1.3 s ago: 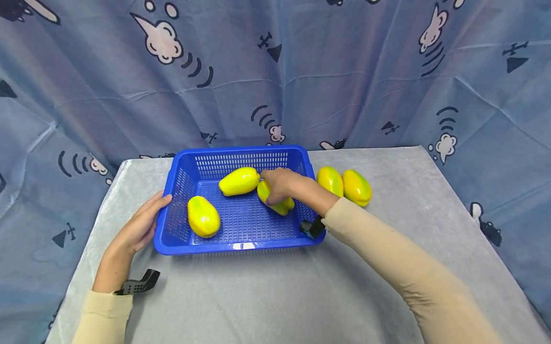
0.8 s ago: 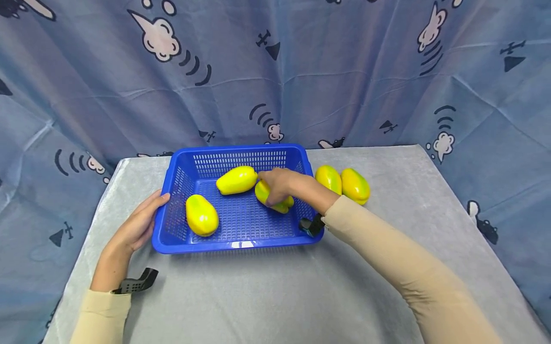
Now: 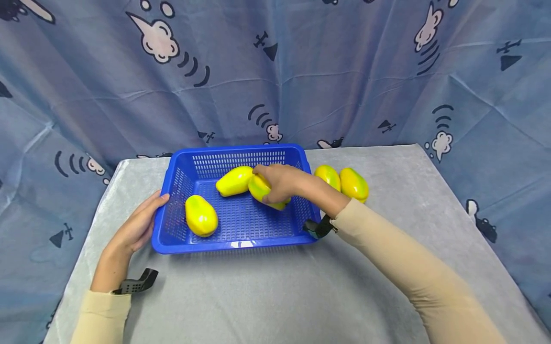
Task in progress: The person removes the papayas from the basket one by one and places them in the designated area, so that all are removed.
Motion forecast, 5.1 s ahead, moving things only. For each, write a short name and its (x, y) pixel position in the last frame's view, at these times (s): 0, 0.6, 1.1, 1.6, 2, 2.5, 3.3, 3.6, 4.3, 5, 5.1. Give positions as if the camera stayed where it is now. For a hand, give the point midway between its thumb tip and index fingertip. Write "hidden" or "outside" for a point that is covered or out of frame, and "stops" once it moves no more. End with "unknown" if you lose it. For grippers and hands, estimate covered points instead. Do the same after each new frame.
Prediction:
yellow-green papaya: (268, 191) (270, 185) (274, 181) (282, 178) (292, 175) (309, 174) (328, 173) (329, 173) (353, 168) (372, 164) (374, 164)
right hand: (267, 186) (271, 180) (278, 172) (288, 169) (300, 166) (317, 164) (338, 164) (342, 164) (364, 160) (385, 157) (387, 157)

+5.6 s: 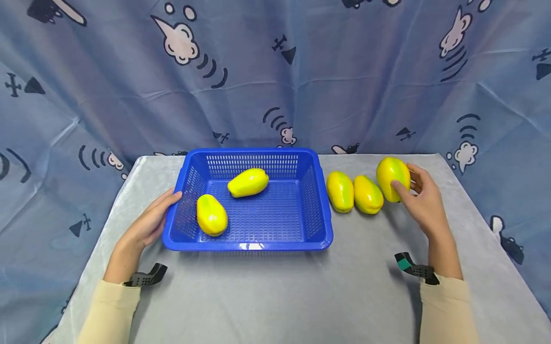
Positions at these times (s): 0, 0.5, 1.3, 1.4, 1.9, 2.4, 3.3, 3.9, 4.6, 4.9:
right hand: (408, 171) (407, 176) (405, 180) (404, 180) (403, 181) (406, 179) (389, 171) (363, 167) (322, 160) (306, 161)

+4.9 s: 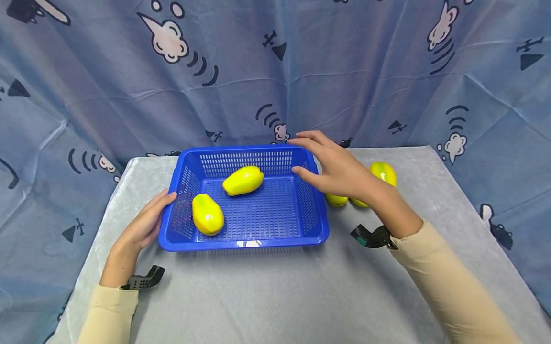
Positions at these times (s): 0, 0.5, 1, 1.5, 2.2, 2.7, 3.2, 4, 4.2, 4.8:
right hand: (300, 157) (286, 154) (268, 156) (254, 164) (240, 173) (237, 182) (238, 187) (250, 185) stops

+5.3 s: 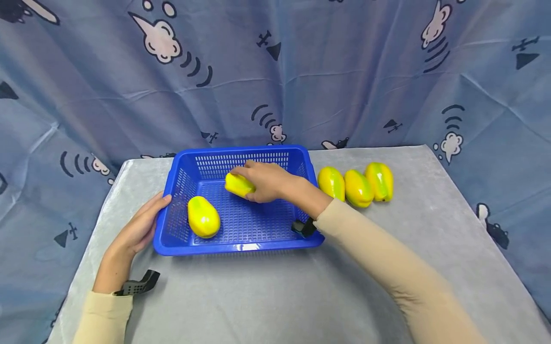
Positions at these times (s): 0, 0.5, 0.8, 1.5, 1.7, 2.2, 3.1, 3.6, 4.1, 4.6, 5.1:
yellow-green papaya: (244, 185) (247, 184) (250, 183) (265, 183) (272, 183) (290, 183) (334, 194) (349, 206) (356, 214) (357, 222) (357, 225)
right hand: (247, 185) (251, 184) (254, 182) (270, 182) (279, 180) (299, 179) (345, 191) (360, 201) (365, 211) (365, 215) (366, 216)

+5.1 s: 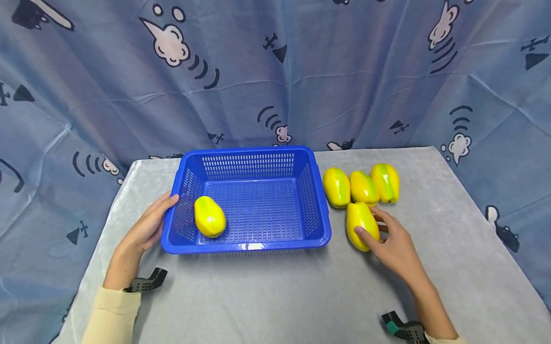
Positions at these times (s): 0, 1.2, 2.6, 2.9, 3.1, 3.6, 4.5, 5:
right hand: (372, 217) (369, 221) (363, 200) (357, 196) (351, 194) (336, 188) (301, 180) (278, 174)

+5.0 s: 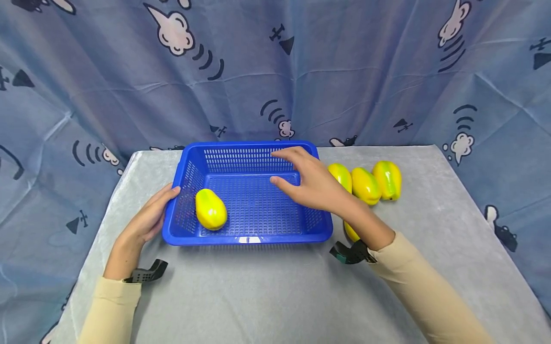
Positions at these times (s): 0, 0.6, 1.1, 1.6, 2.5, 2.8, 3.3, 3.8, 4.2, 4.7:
right hand: (281, 168) (261, 170) (246, 174) (232, 177) (220, 185) (219, 189) (216, 194) (214, 201) stops

